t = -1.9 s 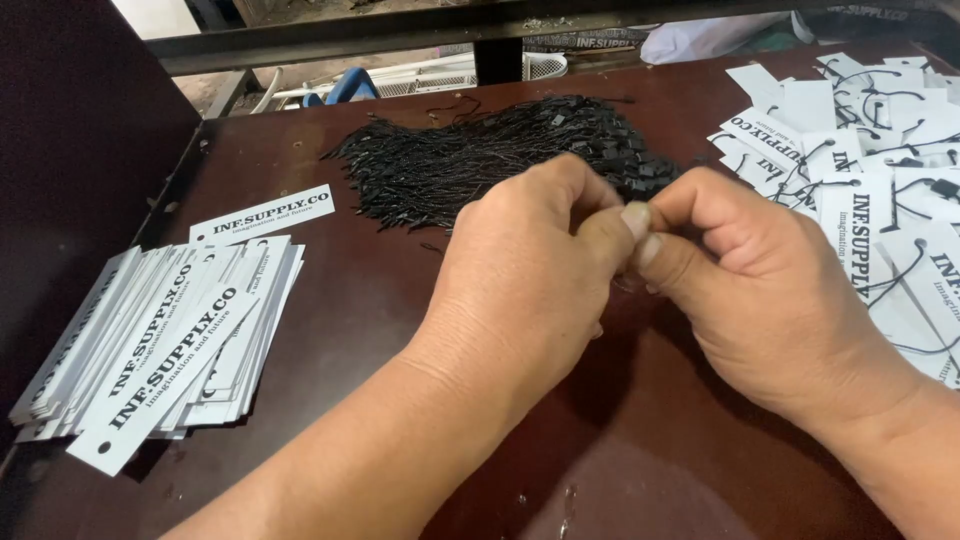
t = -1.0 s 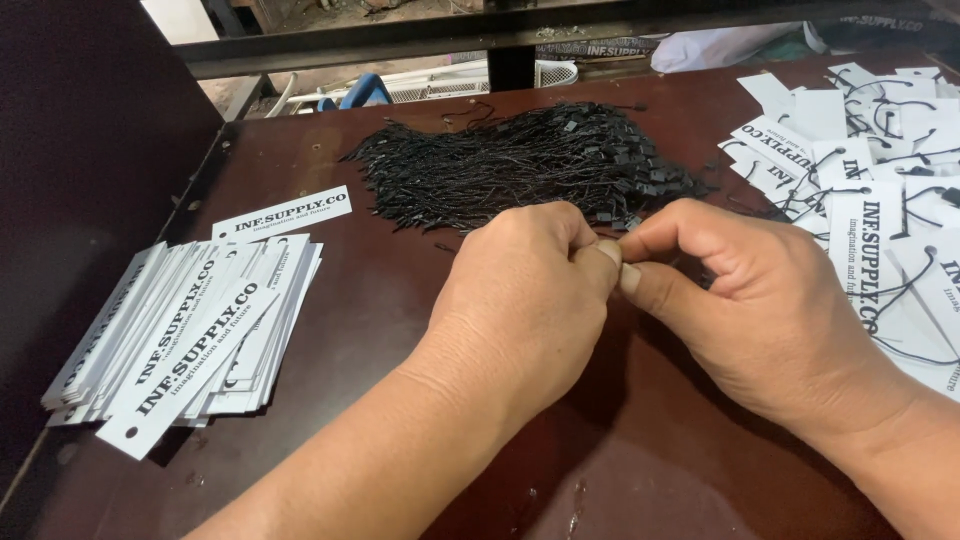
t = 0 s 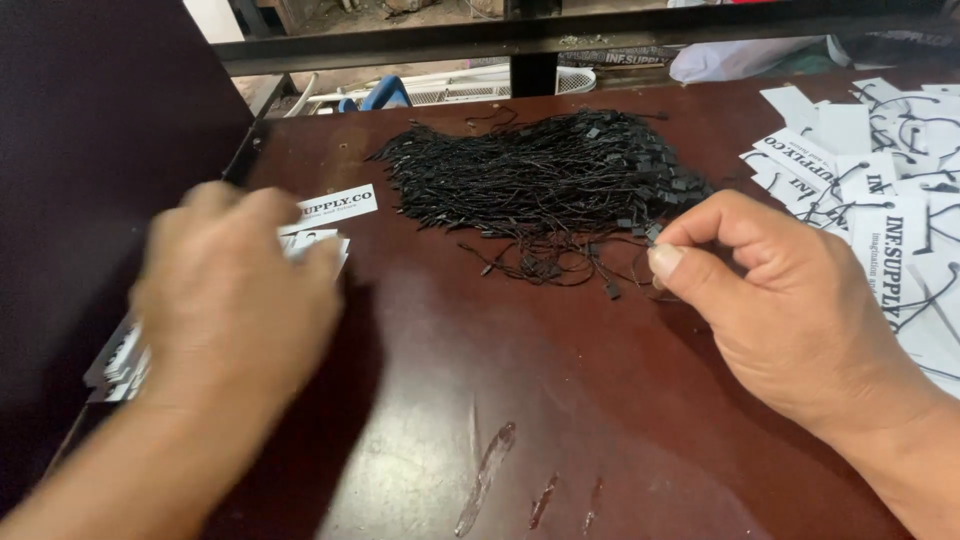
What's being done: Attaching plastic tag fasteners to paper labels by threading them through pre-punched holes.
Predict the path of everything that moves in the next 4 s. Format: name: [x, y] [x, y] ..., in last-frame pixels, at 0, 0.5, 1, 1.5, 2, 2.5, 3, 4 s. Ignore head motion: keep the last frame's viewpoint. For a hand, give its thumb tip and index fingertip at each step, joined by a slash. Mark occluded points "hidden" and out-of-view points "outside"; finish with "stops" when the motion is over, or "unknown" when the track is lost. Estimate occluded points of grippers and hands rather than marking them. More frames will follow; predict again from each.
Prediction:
white printed paper label: [244, 342] [260, 332] [276, 323] [470, 336] [520, 301] [612, 283] [576, 226] [627, 285]
black string tag fastener: [653, 273] [646, 273] [641, 275] [643, 275] [643, 273] [646, 262] [652, 256] [667, 242]
left hand: [331, 242]/[294, 228] [283, 277]/[244, 293] [312, 232]/[310, 251] [424, 269]/[479, 245] [508, 239]/[509, 262] [581, 270]/[606, 239] [560, 217]/[537, 210] [591, 204]/[581, 224]
right hand: [665, 256]/[661, 273] [662, 256]/[659, 273] [659, 261]/[657, 278] [660, 262]/[659, 276] [657, 263]/[656, 281] [657, 262]/[656, 273] [653, 270]/[640, 275] [671, 242]/[682, 258]

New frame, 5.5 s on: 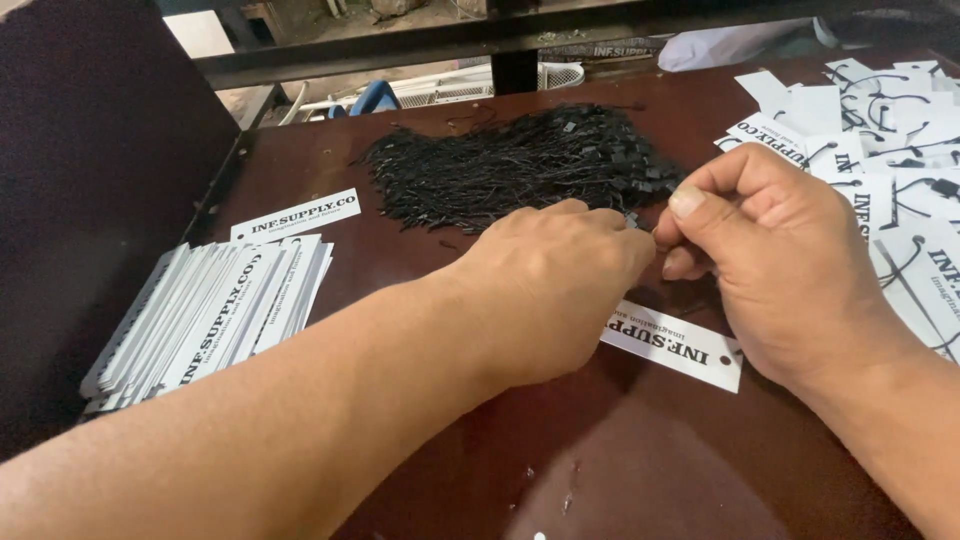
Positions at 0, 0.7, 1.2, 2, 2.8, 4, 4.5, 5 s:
white printed paper label: [657, 336] [681, 289] [566, 212] [647, 316] [624, 220] [656, 316] [657, 307] [667, 262]
black string tag fastener: [660, 247] [666, 229] [638, 263] [639, 220] [637, 222] hidden [634, 214] [630, 187]
left hand: [579, 299]/[613, 289] [558, 259]/[599, 268] [526, 288]/[560, 249] [645, 246]/[662, 246] [637, 237]/[660, 239] [603, 228]/[601, 244] [619, 222]/[614, 247] [468, 228]/[476, 246]
right hand: [674, 198]/[681, 211] [702, 181]/[717, 193] [681, 195]/[684, 212] [645, 223]/[652, 234] [644, 228]/[642, 254] [661, 230]/[615, 242] [647, 259]/[625, 242] [674, 215]/[668, 148]

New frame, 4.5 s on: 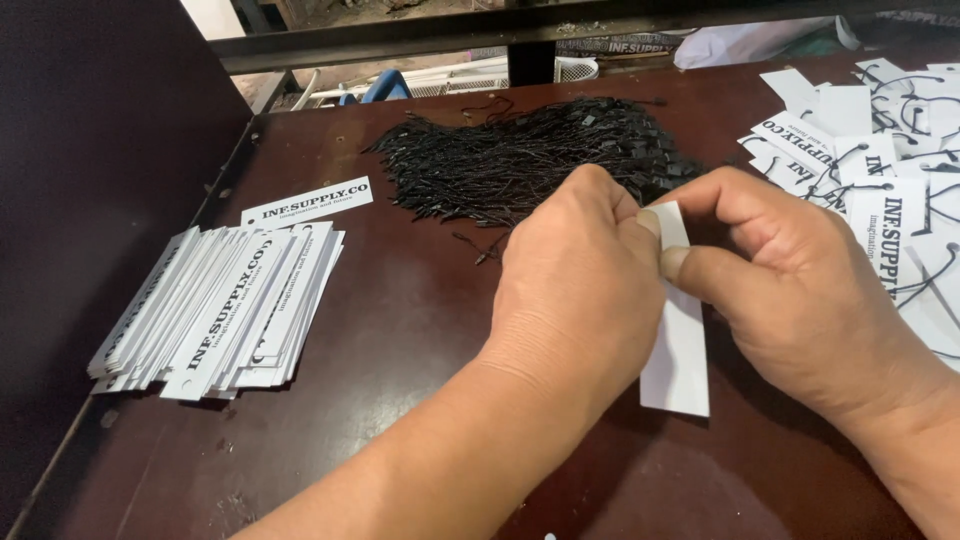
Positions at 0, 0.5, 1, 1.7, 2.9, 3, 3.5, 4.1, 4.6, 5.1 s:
white printed paper label: [678, 312] [684, 269] [657, 233] [751, 181] outside outside outside hidden hidden hidden
black string tag fastener: [657, 214] [651, 188] [638, 160] [733, 113] outside outside hidden hidden hidden hidden
left hand: [642, 222]/[636, 248] [485, 224]/[492, 243] [449, 242]/[453, 262] [461, 255]/[465, 275] [464, 248]/[468, 281] [465, 251]/[468, 282] [466, 254]/[465, 284] [473, 249]/[471, 278] [475, 251]/[471, 281] [479, 256]/[470, 287]
right hand: [669, 262]/[645, 243] [699, 217]/[694, 147] [691, 235]/[666, 193] [737, 203]/[750, 130] outside outside outside [790, 219]/[765, 190] [670, 235]/[657, 212] [664, 217]/[663, 231]

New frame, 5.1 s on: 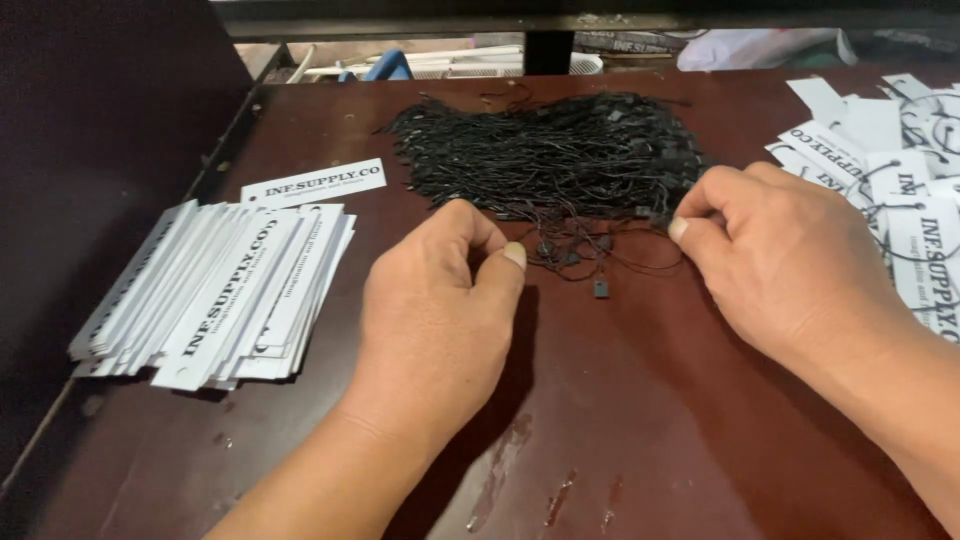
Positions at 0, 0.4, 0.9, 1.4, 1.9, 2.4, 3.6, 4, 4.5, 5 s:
black string tag fastener: [657, 255] [659, 261] [672, 263] [669, 263] [699, 230] [694, 239] [690, 242] [692, 236] [685, 256] [720, 232]
left hand: [505, 252]/[495, 285] [573, 218]/[569, 251] [612, 230]/[605, 257] [613, 231]/[603, 263] [626, 234]/[620, 250] [645, 249]/[642, 223] [641, 225]/[626, 234] [620, 224]/[629, 217] [659, 228]/[638, 239] [678, 241]/[670, 255]
right hand: [693, 222]/[687, 236] [697, 215]/[703, 233] [707, 225]/[705, 239] [707, 216]/[716, 239] [753, 187]/[727, 188] [741, 207]/[738, 197] [742, 221]/[718, 224] [755, 221]/[731, 212] [684, 277]/[654, 219] [666, 261]/[659, 265]

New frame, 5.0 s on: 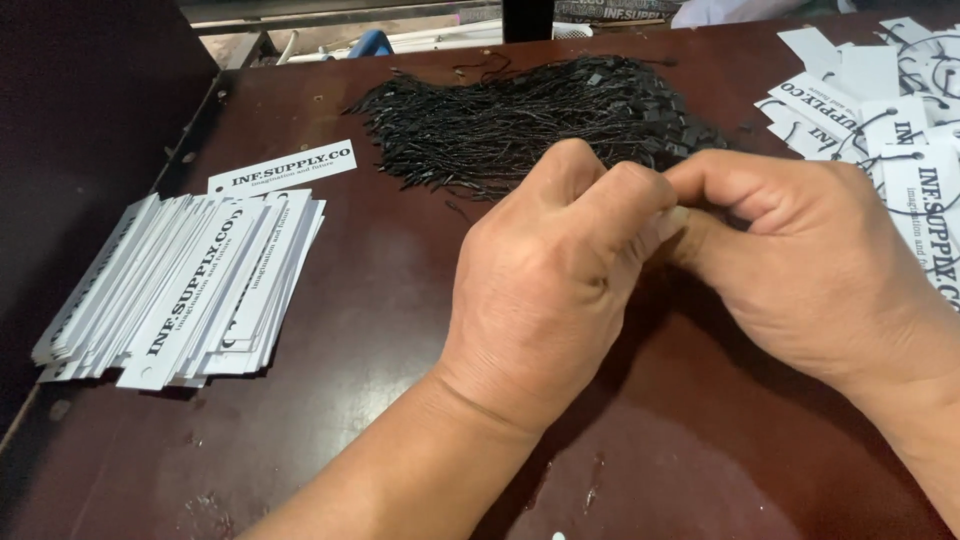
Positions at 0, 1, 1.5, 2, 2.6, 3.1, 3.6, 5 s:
black string tag fastener: [694, 189] [763, 138] [643, 195] [649, 196] [648, 204] [649, 282] stops
white printed paper label: [187, 293] [187, 293] [187, 293] [187, 293] [187, 293] [187, 293] [187, 293] [209, 253]
left hand: [652, 202]/[643, 218] [587, 191]/[600, 187] [625, 191]/[654, 152] [620, 211]/[638, 189] [638, 205]/[636, 185] [642, 188]/[644, 160] [606, 208]/[621, 193] [231, 259]/[189, 254]
right hand: [646, 227]/[640, 232] [819, 123]/[764, 119] [651, 221]/[639, 115] [683, 190]/[674, 199] [656, 205]/[646, 169] [638, 228]/[637, 231] [629, 241]/[627, 248] [650, 223]/[646, 241]

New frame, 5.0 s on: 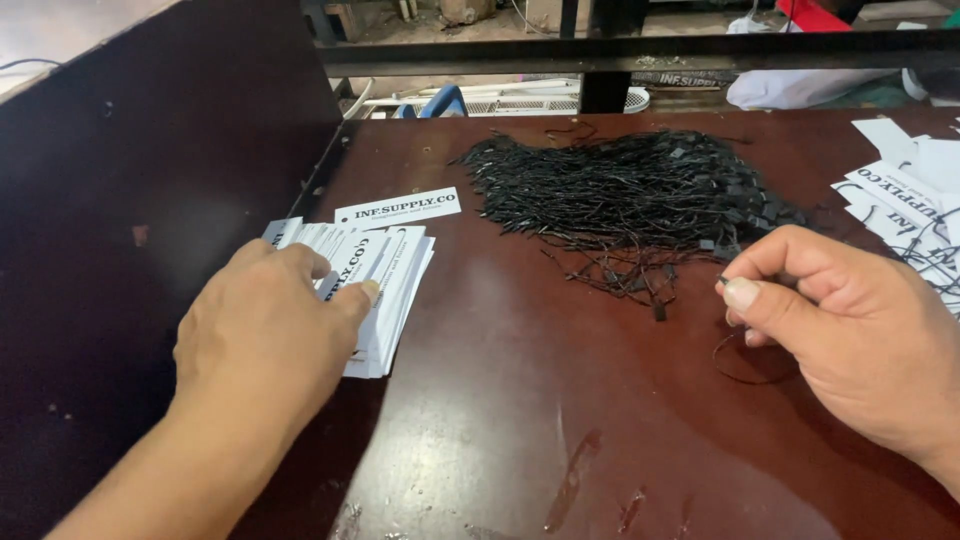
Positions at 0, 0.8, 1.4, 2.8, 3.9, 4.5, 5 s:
black string tag fastener: [727, 348] [724, 349] [722, 350] [733, 272] [759, 334] [772, 240] [780, 235]
white printed paper label: [342, 276] [341, 275] [318, 245] [740, 291] [705, 316] [750, 294] [735, 292]
left hand: [364, 284]/[323, 275] [349, 291]/[317, 277] [329, 251]/[318, 282] [748, 313]/[751, 290] [705, 265]/[718, 268] [809, 302]/[731, 218] [791, 322]/[714, 232]
right hand: [733, 288]/[728, 304] [734, 287]/[729, 299] [733, 286]/[728, 298] [748, 277]/[737, 291] [762, 260]/[760, 269] [780, 241]/[782, 259] [791, 244]/[785, 266]

